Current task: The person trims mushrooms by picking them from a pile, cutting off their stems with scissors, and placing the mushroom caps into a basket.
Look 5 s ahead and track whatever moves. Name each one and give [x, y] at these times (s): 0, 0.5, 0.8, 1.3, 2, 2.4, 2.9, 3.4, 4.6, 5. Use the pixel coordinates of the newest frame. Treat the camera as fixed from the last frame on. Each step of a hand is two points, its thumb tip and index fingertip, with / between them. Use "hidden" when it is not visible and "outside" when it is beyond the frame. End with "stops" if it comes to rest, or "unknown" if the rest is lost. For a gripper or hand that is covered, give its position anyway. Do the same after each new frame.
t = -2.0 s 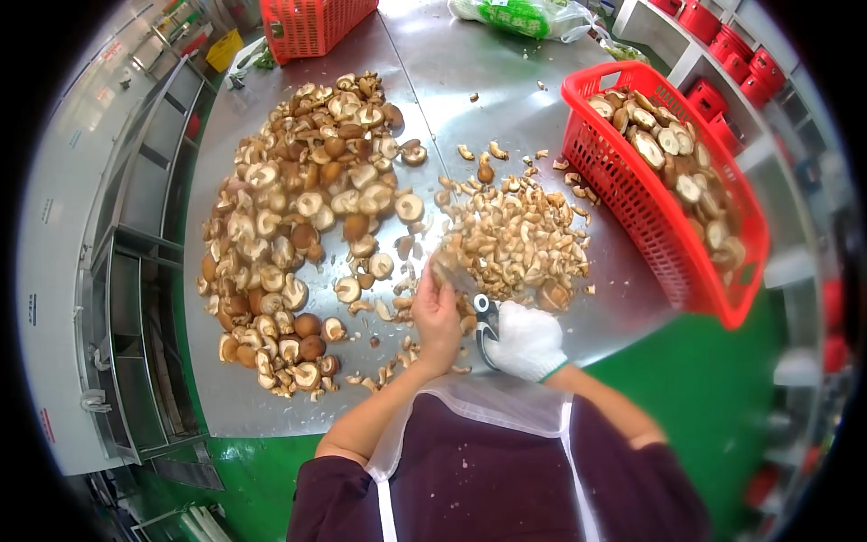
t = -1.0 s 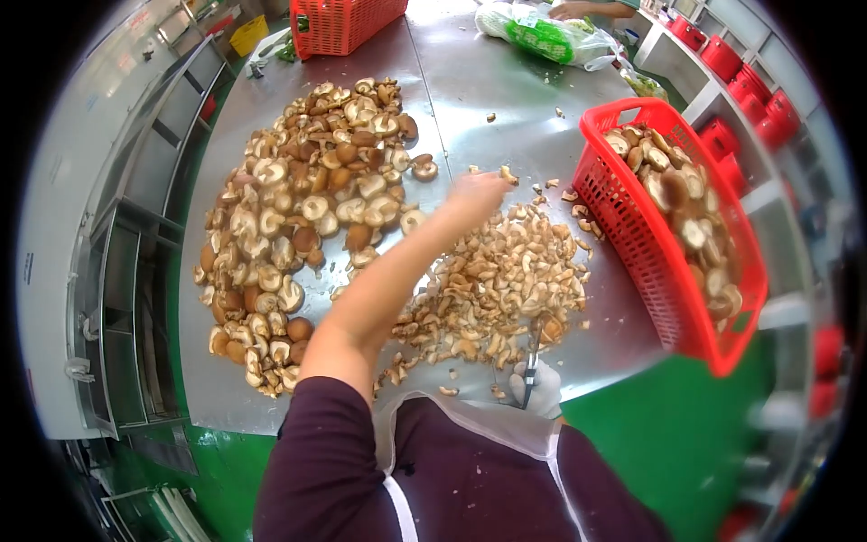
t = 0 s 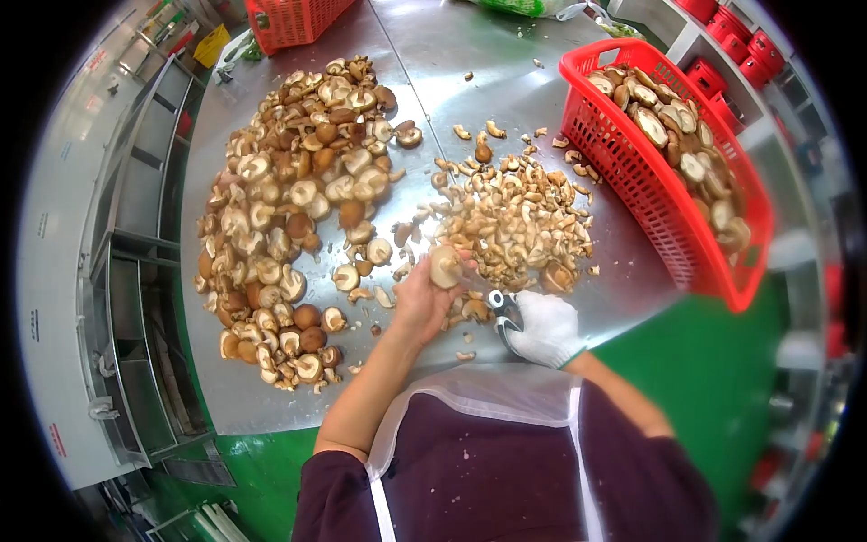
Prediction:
black and white scissors: [500, 304] [494, 303] [507, 312] [545, 320] [541, 318] [491, 302] [491, 297] [506, 311] [539, 318] [499, 309]
small pale shiitake mushroom: [379, 251] [379, 251] [379, 251] [379, 251] [376, 251] [429, 254] [447, 263] [435, 264] hidden hidden
small white shiitake mushroom: [345, 278] [345, 278] [345, 278] [345, 278] [345, 278] [345, 278] [345, 278] [345, 278] [340, 282] [412, 273]
left hand: [418, 251]/[452, 245] [427, 259]/[459, 251] [410, 258]/[441, 254] [575, 200]/[569, 173] [393, 255]/[378, 242] [406, 244]/[432, 234] [428, 258]/[451, 243] [416, 254]/[435, 247] [347, 287]/[333, 276] [406, 278]/[407, 247]
right hand: [506, 321]/[521, 313] [501, 318]/[518, 313] [507, 327]/[523, 327] [525, 331]/[533, 326] [522, 331]/[531, 326] [495, 322]/[514, 315] [498, 316]/[517, 308] [501, 328]/[517, 325] [523, 332]/[529, 327] [502, 323]/[516, 309]

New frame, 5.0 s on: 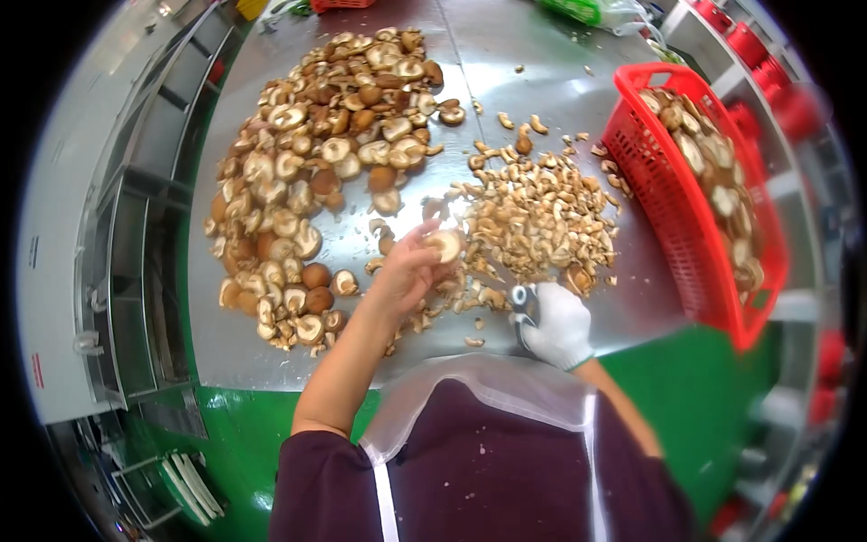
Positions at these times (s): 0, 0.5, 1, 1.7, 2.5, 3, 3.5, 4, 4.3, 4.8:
black and white scissors: [520, 299] [520, 294] [547, 309] [565, 319] [515, 309] [513, 299] [510, 296] [500, 301] [497, 297] [495, 293]
small white shiitake mushroom: [443, 247] [479, 258] [467, 255] hidden hidden hidden hidden hidden hidden hidden
small brown-rimmed shiitake mushroom: [345, 282] [345, 282] [345, 282] [345, 282] [423, 251] [469, 239] [468, 243] [456, 249] stops
left hand: [434, 252]/[439, 221] [465, 270]/[481, 240] [464, 245]/[475, 239] [445, 237]/[444, 225] [401, 229]/[424, 232] [452, 238]/[461, 225] [456, 249]/[465, 227] [439, 242]/[445, 222] [442, 248]/[447, 217] [464, 256]/[451, 217]
right hand: [521, 314]/[536, 303] [531, 313]/[542, 303] [536, 321]/[548, 325] [547, 323]/[553, 320] [514, 323]/[524, 311] [515, 318]/[532, 317] [512, 318]/[531, 318] [508, 321]/[526, 320] [504, 319]/[523, 319] [497, 315]/[514, 318]

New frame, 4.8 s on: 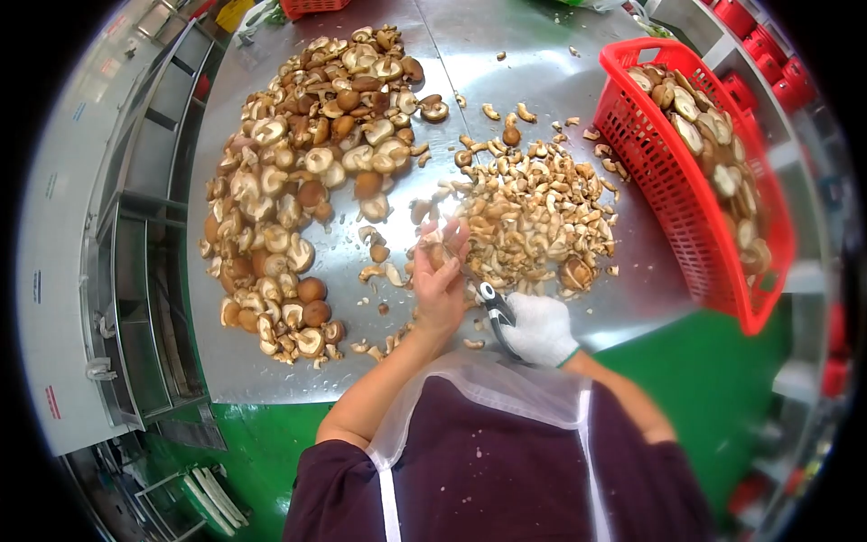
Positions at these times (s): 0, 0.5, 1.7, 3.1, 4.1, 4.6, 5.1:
black and white scissors: [489, 295] [555, 304] [568, 320] [566, 310] [516, 287] [517, 286] [517, 310]
tan shiitake mushroom: hidden hidden hidden hidden [466, 245] [475, 253] [423, 286]
left hand: [452, 262]/[437, 222] [424, 263]/[426, 256] [473, 296]/[479, 282] [361, 204]/[346, 197] [457, 257]/[454, 226] [463, 265]/[460, 232] [399, 252]/[419, 261]
right hand: [493, 318]/[511, 320] [542, 321]/[550, 326] [549, 318]/[551, 319] [547, 314]/[550, 315] [529, 311]/[545, 303] [529, 304]/[545, 295] [507, 330]/[528, 325]

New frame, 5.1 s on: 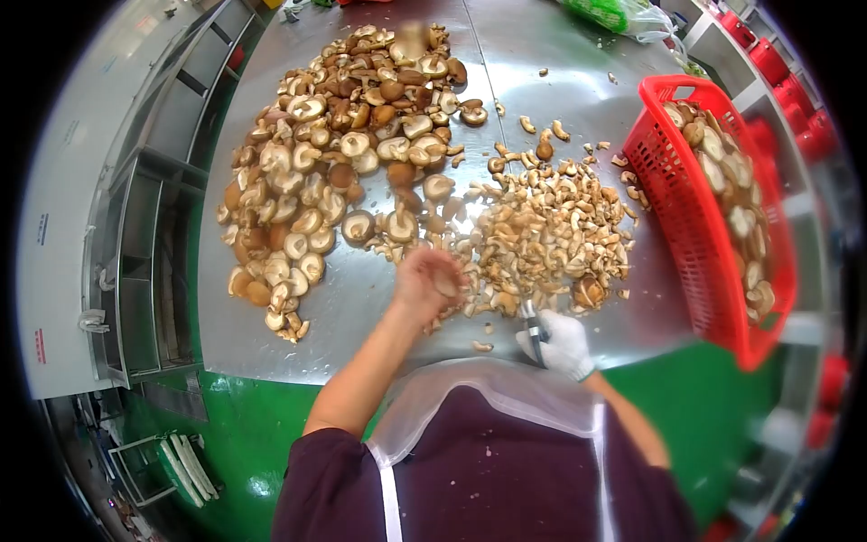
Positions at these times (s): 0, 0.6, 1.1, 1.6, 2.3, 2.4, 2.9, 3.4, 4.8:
black and white scissors: [531, 318] [519, 317] [516, 290] [534, 296] [539, 292] [539, 295] [562, 309] [599, 328] [578, 325]
large shiitake mushroom: [401, 225] [413, 232] [475, 237] [476, 246] [486, 254] [487, 260] [487, 267] [742, 225] hidden
dark brown shiitake mushroom: hidden hidden hidden [462, 292] [463, 314] [461, 316] [454, 308] hidden [411, 254]
left hand: [425, 245]/[444, 257] [402, 234]/[396, 226] [457, 244]/[453, 239] [474, 262]/[485, 261] [481, 278]/[490, 260] [484, 283]/[495, 263] [480, 276]/[492, 258] [750, 192]/[748, 219] [404, 247]/[418, 249]
right hand: [519, 336]/[540, 334] [520, 336]/[531, 333] [523, 311]/[542, 311] [542, 318]/[558, 310] [557, 313]/[573, 303] [554, 316]/[570, 305] [552, 324]/[567, 326] [582, 329]/[587, 329] [562, 338]/[569, 329]

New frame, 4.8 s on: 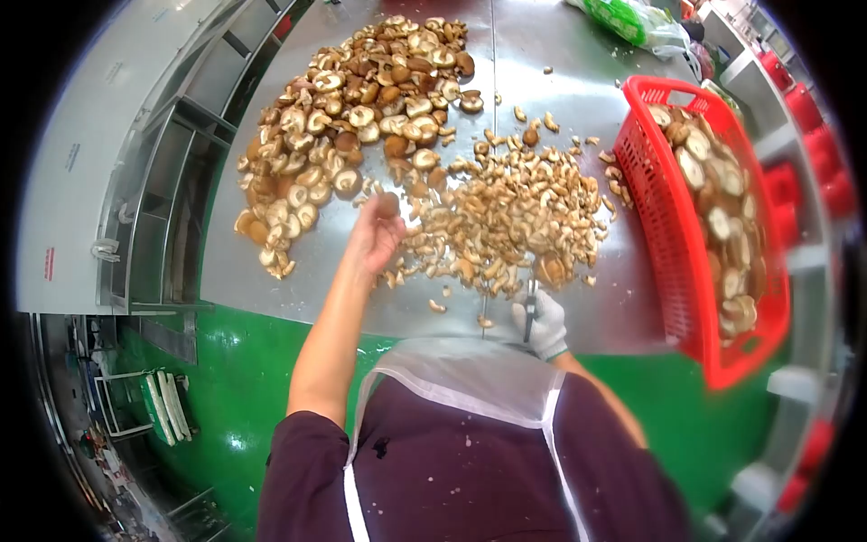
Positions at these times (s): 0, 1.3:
dark brown shiitake mushroom: [385, 206] [490, 260]
left hand: [379, 198]/[392, 203] [479, 270]/[489, 240]
right hand: [513, 307]/[522, 301] [532, 321]/[546, 316]

